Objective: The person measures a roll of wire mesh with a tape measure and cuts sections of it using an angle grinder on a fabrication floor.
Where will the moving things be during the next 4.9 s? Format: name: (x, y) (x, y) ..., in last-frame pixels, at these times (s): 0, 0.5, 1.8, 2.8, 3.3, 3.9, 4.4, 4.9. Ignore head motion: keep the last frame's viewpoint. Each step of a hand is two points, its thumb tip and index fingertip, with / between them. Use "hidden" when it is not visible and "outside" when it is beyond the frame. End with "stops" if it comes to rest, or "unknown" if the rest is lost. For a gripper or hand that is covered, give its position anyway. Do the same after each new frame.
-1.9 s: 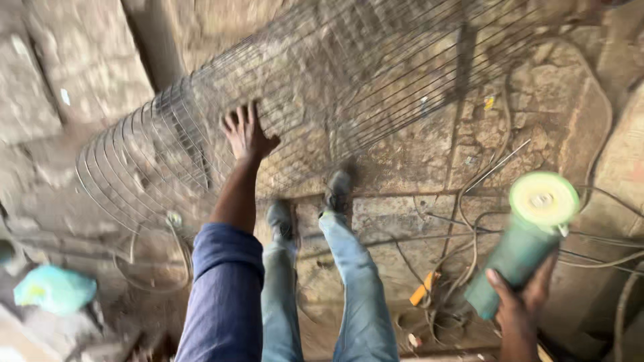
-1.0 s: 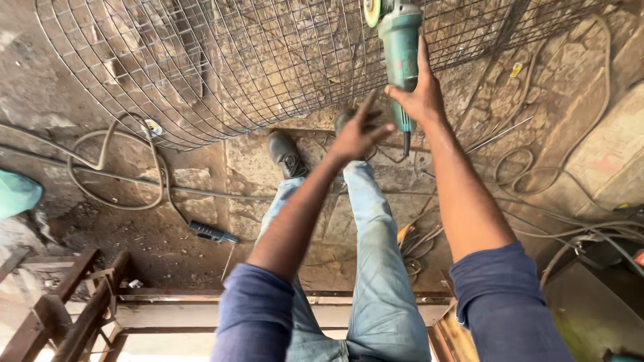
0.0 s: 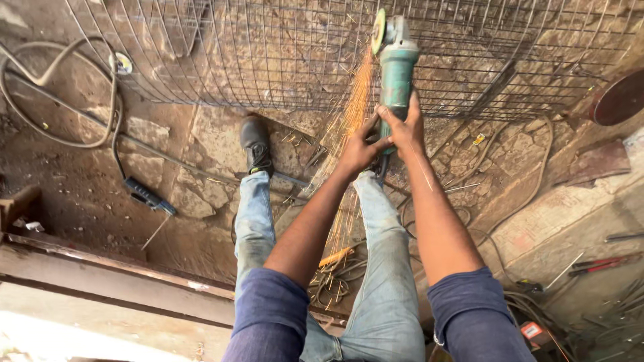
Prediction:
green angle grinder: (396, 78) (395, 76) (383, 106) (378, 121) (371, 128) (367, 134) (366, 138) (364, 140)
left hand: (417, 123)/(389, 80) (421, 119)/(389, 73) (408, 143)/(380, 98) (400, 156)/(374, 115) (394, 162)/(368, 123) (388, 165)/(364, 129) stops
right hand: (364, 86)/(396, 52) (364, 85)/(406, 48) (351, 109)/(381, 75) (347, 121)/(375, 95) (341, 126)/(372, 99) (338, 133)/(370, 110) (339, 137)/(377, 116) (338, 139)/(374, 116)

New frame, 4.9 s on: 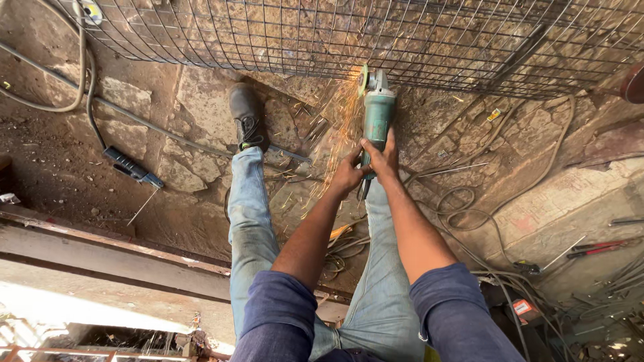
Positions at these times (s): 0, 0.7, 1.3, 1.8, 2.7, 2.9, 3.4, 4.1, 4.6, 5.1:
green angle grinder: (377, 118) (373, 125) (383, 132) (371, 116) (366, 115) (366, 114) (360, 116) (355, 118) stops
left hand: (400, 148)/(376, 108) (391, 160)/(367, 125) (385, 179)/(366, 136) (366, 160)/(357, 115) (362, 156)/(355, 111) (360, 155)/(353, 112) (358, 155)/(351, 114) (356, 154)/(351, 114) (355, 154)/(351, 120) (353, 152)/(346, 112)
right hand: (347, 115)/(389, 89) (348, 130)/(373, 109) (366, 138)/(386, 113) (359, 127)/(378, 104) (352, 122)/(376, 99) (351, 120)/(376, 99) (345, 120)/(373, 99) (340, 119)/(364, 100) (337, 119)/(363, 100) (334, 116)/(364, 98)

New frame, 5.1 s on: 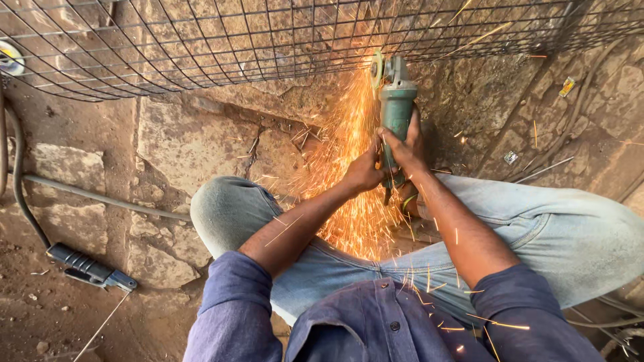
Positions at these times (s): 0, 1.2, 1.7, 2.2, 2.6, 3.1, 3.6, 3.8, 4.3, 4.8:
green angle grinder: (396, 114) (392, 112) (421, 109) (411, 124) (411, 129) (413, 117) (414, 108) (415, 106) (412, 109) (409, 134)
roll of wire mesh: (322, 35) (322, 35) (322, 35) (320, 24) (322, 21) (324, 18) (316, 18) (316, 20) (320, 17) (312, 12)
left hand: (410, 168)/(382, 115) (408, 160)/(382, 108) (427, 163)/(403, 100) (310, 34)/(289, 45) (302, 22)/(299, 16) (291, 5)/(306, 6) (292, 2)/(306, 11) (296, 3)/(309, 7) (296, 4)/(309, 8) (285, 21)/(300, 18)
right hand: (370, 116)/(408, 82) (367, 110)/(404, 75) (395, 107)/(427, 74) (388, 121)/(408, 98) (386, 134)/(405, 109) (388, 121)/(413, 86) (387, 111)/(416, 75) (388, 110)/(418, 75) (387, 113)/(418, 78) (387, 132)/(409, 108)

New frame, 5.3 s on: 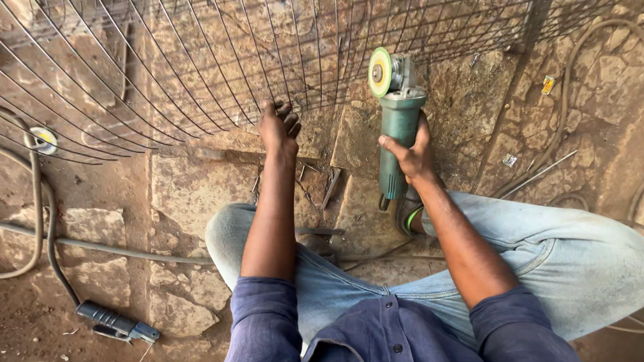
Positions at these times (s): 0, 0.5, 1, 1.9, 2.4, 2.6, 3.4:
green angle grinder: (399, 123) (402, 89) (395, 38) (392, 24) outside (392, 9) (563, 106)
roll of wire mesh: (297, 55) (293, 48) (284, 30) (270, 26) (260, 11) (252, 10) (247, 16)
left hand: (265, 91)/(281, 90) (263, 101)/(278, 99) (264, 97)/(278, 96) (260, 95)/(275, 95) (262, 92)/(277, 94) (261, 95)/(276, 96) (269, 120)/(259, 120)
right hand: (379, 134)/(397, 104) (386, 110)/(405, 75) (378, 59)/(399, 17) (373, 50)/outside (369, 18)/outside (368, 29)/outside (590, 114)/(534, 101)

